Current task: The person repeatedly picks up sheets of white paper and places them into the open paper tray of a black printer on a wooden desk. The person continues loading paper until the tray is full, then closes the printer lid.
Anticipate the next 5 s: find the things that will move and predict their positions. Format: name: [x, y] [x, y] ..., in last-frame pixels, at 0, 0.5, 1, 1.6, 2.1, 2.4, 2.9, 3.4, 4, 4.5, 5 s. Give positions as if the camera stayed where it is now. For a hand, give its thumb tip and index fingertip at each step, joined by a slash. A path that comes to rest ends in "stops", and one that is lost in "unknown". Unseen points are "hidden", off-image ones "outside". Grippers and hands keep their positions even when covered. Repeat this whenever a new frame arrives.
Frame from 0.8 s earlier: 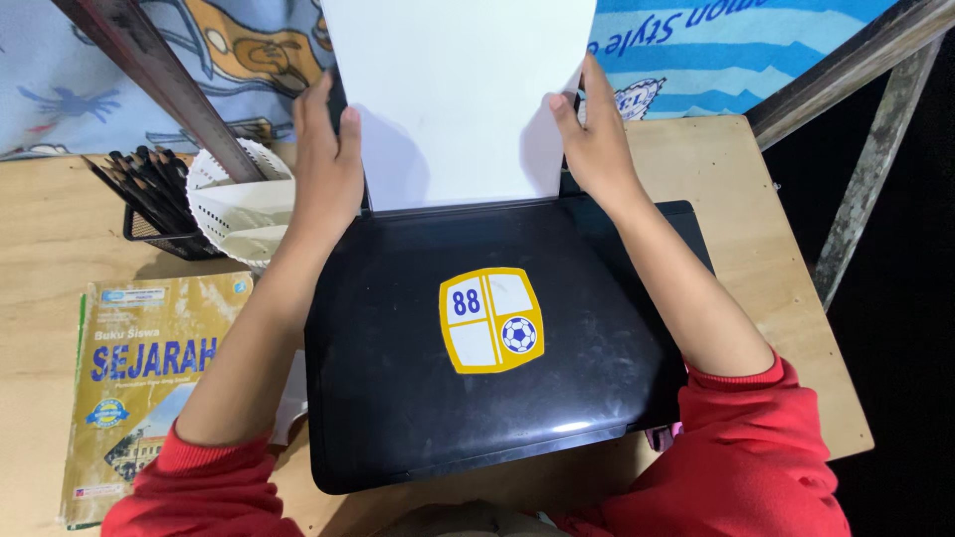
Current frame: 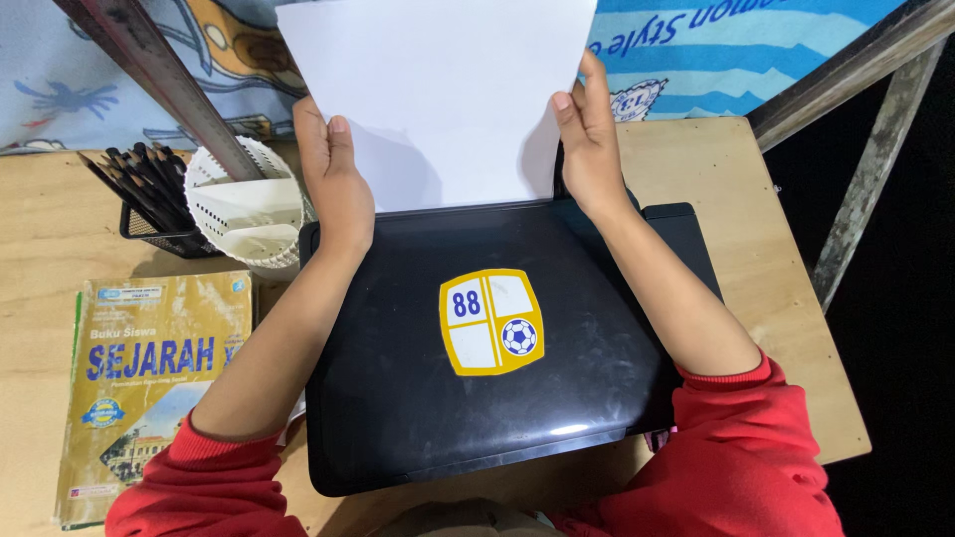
stack of white paper: [451, 101] [453, 104] [455, 86] [457, 104] [459, 116] [460, 111] [465, 113] [437, 132] stops
left hand: [338, 116]/[347, 98] [353, 125]/[323, 81] [363, 74]/[318, 23] [360, 43]/outside [367, 47]/[363, 20] [368, 93]/[339, 60] [369, 99]/[361, 101] [314, 261]/[286, 219] [315, 463]/[289, 410] [322, 455]/[300, 403] [316, 449]/[295, 397]
right hand: [555, 97]/[564, 48] [563, 104]/[583, 56] [549, 110]/[584, 55] [560, 51]/outside [561, 54]/[541, 27] [558, 87]/[573, 33] [562, 92]/[560, 67] [589, 228]/[596, 171] [628, 337]/[647, 288] [633, 339]/[654, 297] [632, 347]/[656, 304]

